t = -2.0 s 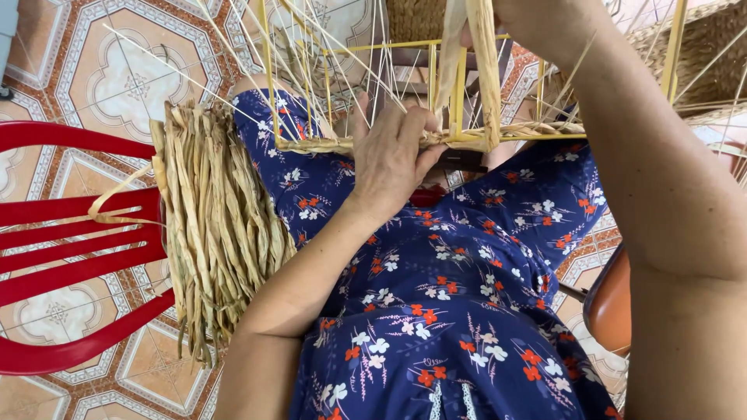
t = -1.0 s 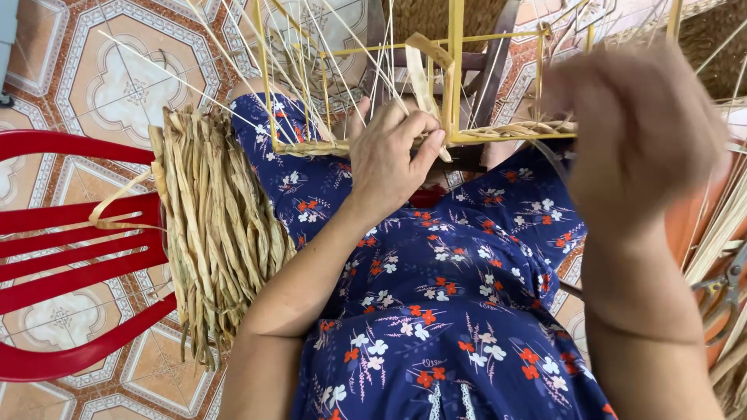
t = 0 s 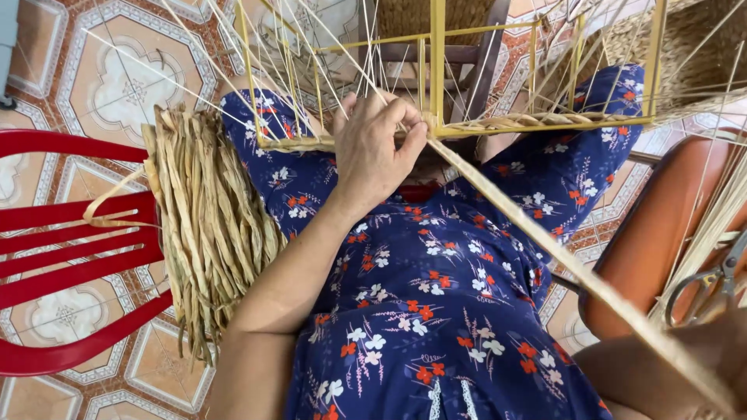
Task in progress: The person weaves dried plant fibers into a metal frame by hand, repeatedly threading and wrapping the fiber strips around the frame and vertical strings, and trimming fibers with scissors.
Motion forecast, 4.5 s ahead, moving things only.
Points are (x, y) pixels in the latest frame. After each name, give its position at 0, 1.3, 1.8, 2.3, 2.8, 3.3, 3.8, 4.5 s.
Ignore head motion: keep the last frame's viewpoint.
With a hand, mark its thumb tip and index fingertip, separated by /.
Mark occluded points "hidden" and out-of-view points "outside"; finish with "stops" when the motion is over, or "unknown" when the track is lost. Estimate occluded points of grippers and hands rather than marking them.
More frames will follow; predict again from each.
flat dried fiber strip: (572, 266) (532, 57) (521, 45) (510, 35) (494, 34) (484, 34) (470, 38) (448, 185)
left hand: (424, 128)/(413, 129) (452, 142)/(450, 116) (443, 133)/(442, 114) (457, 140)/(450, 122) (455, 133)/(447, 108) (449, 135)/(443, 111) (453, 130)/(449, 119) (444, 122)/(437, 106)
right hand: (592, 246)/(584, 234) outside/(740, 39) unknown

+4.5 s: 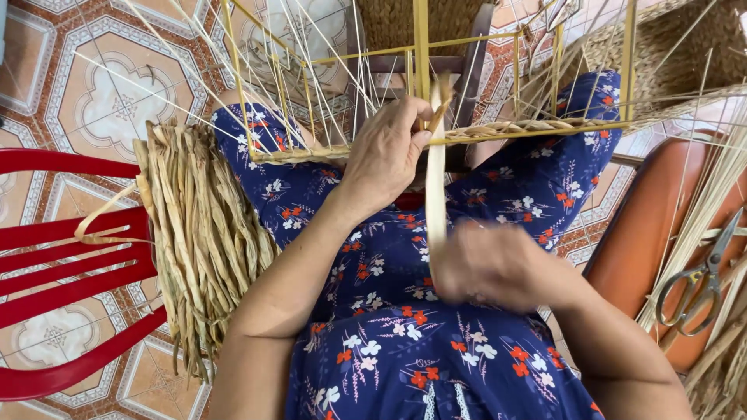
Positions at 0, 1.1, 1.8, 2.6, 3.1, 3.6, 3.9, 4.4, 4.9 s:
flat dried fiber strip: (435, 192) (519, 196) (452, 57) (466, 54) (476, 52) (466, 61) (447, 61) (450, 64) (495, 221)
left hand: (430, 131)/(422, 117) (423, 143)/(433, 133) (447, 131)/(445, 138) (446, 134)/(446, 122) (448, 148)/(438, 131) (444, 151)/(435, 120) (443, 154)/(437, 123) (446, 128)/(435, 129) (446, 129)/(432, 123)
right hand: (460, 280)/(457, 279) (614, 228)/(572, 244) (619, 147)/(582, 143) unknown

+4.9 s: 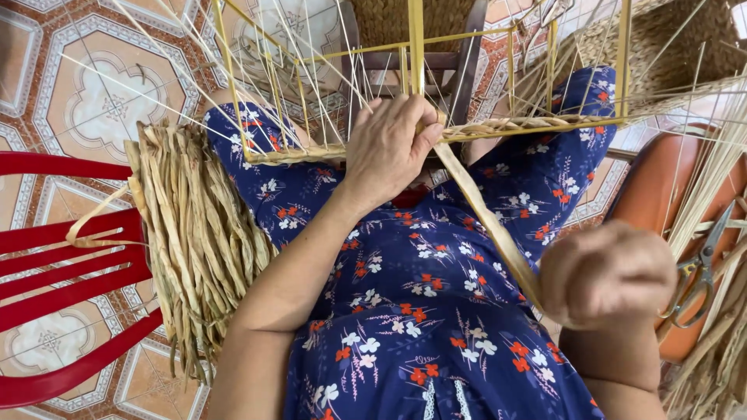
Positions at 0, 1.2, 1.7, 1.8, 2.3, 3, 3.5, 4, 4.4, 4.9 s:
flat dried fiber strip: (490, 222) (450, 36) (465, 61) (480, 47) (494, 52) (496, 63) (458, 71) (454, 111) (492, 251) (555, 281)
left hand: (442, 128)/(428, 122) (439, 128)/(428, 133) (442, 134)/(439, 131) (445, 157)/(444, 130) (454, 155)/(442, 141) (448, 149)/(441, 125) (442, 138)/(435, 128) (440, 130)/(430, 113) (446, 128)/(435, 118) (466, 151)/(463, 128)
right hand: (607, 307)/(594, 316) (622, 78)/(578, 102) (476, 36)/(463, 40) outside outside/(512, 0) (496, 21)/(494, 31) (552, 79)/(545, 68) (459, 206)/(463, 202) (469, 194)/(462, 177) (492, 237)/(482, 227)

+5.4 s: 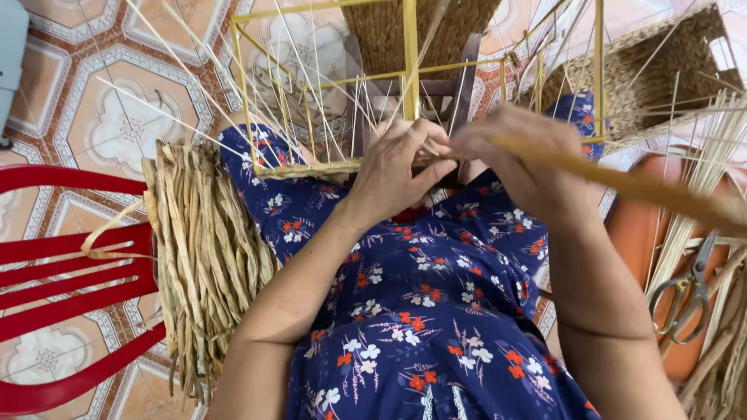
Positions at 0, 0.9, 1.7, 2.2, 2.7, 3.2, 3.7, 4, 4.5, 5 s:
flat dried fiber strip: (584, 169) (460, 77) (483, 75) (470, 88) (458, 107) (484, 218) (587, 218) (596, 227) (475, 71) (456, 60)
left hand: (448, 162)/(441, 144) (462, 141)/(449, 125) (453, 164)/(444, 144) (446, 163)/(445, 133) (455, 149)/(438, 144) (457, 148)/(438, 137) (456, 144)/(438, 136) (460, 167)/(455, 154) (458, 135)/(449, 133) (454, 131)/(447, 111)
right hand: (470, 140)/(459, 145) (475, 67)/(458, 58) (493, 26)/(482, 42) (463, 53)/(463, 63) (485, 164)/(482, 149) (529, 245)/(523, 239) (563, 206)/(552, 200) (594, 222)/(572, 213) (513, 119)/(495, 111) (495, 102)/(463, 87)

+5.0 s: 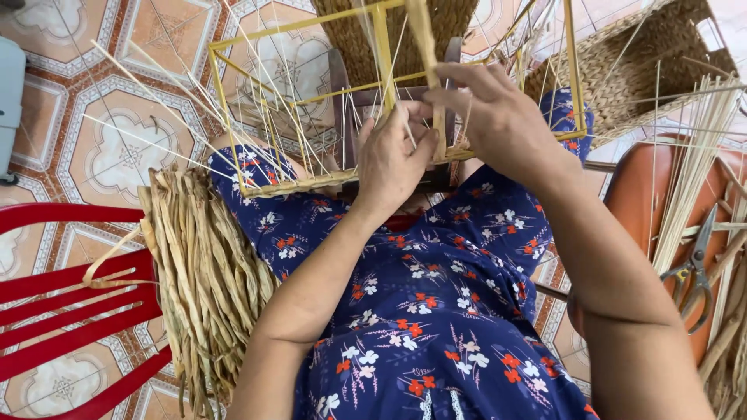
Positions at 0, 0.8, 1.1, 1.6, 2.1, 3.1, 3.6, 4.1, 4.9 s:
flat dried fiber strip: (427, 64) (470, 93) (476, 96) (472, 89) (459, 91) (453, 184) (460, 219) (502, 248) (450, 69)
left hand: (434, 134)/(425, 114) (459, 166)/(447, 146) (455, 167)/(444, 149) (454, 162)/(438, 142) (442, 168)/(435, 139) (444, 151)/(435, 128) (444, 143)/(434, 122) (448, 151)/(451, 149) (446, 157)/(435, 161)
right hand: (469, 103)/(435, 91) (487, 60)/(474, 57) (487, 63)/(481, 64) (484, 52)/(474, 63) (466, 57)/(474, 68) (477, 269)/(472, 262) (462, 204)/(453, 212) (489, 230)/(484, 257) (513, 165)/(503, 147)

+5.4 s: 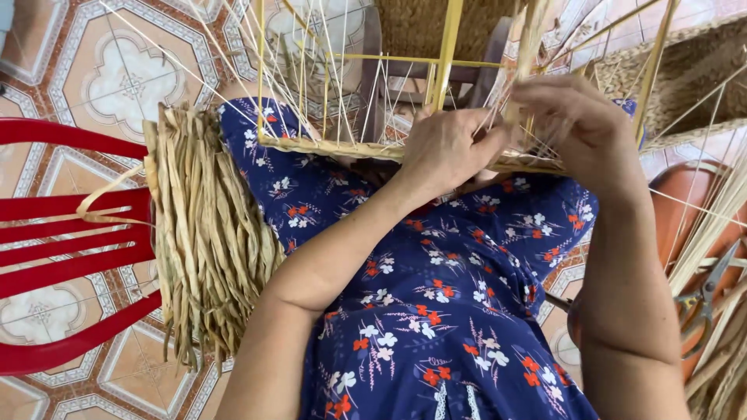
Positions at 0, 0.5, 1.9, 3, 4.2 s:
flat dried fiber strip: (525, 58) (562, 79) (504, 107) (486, 219) (505, 215)
left hand: (503, 127)/(501, 128) (490, 169)/(489, 143) (492, 158)/(477, 149) (495, 151)/(474, 146) (494, 145)/(495, 139)
right hand: (537, 111)/(522, 103) (577, 27)/(571, 34) (543, 109)/(528, 82) (528, 218)/(514, 214) (578, 170)/(550, 155)

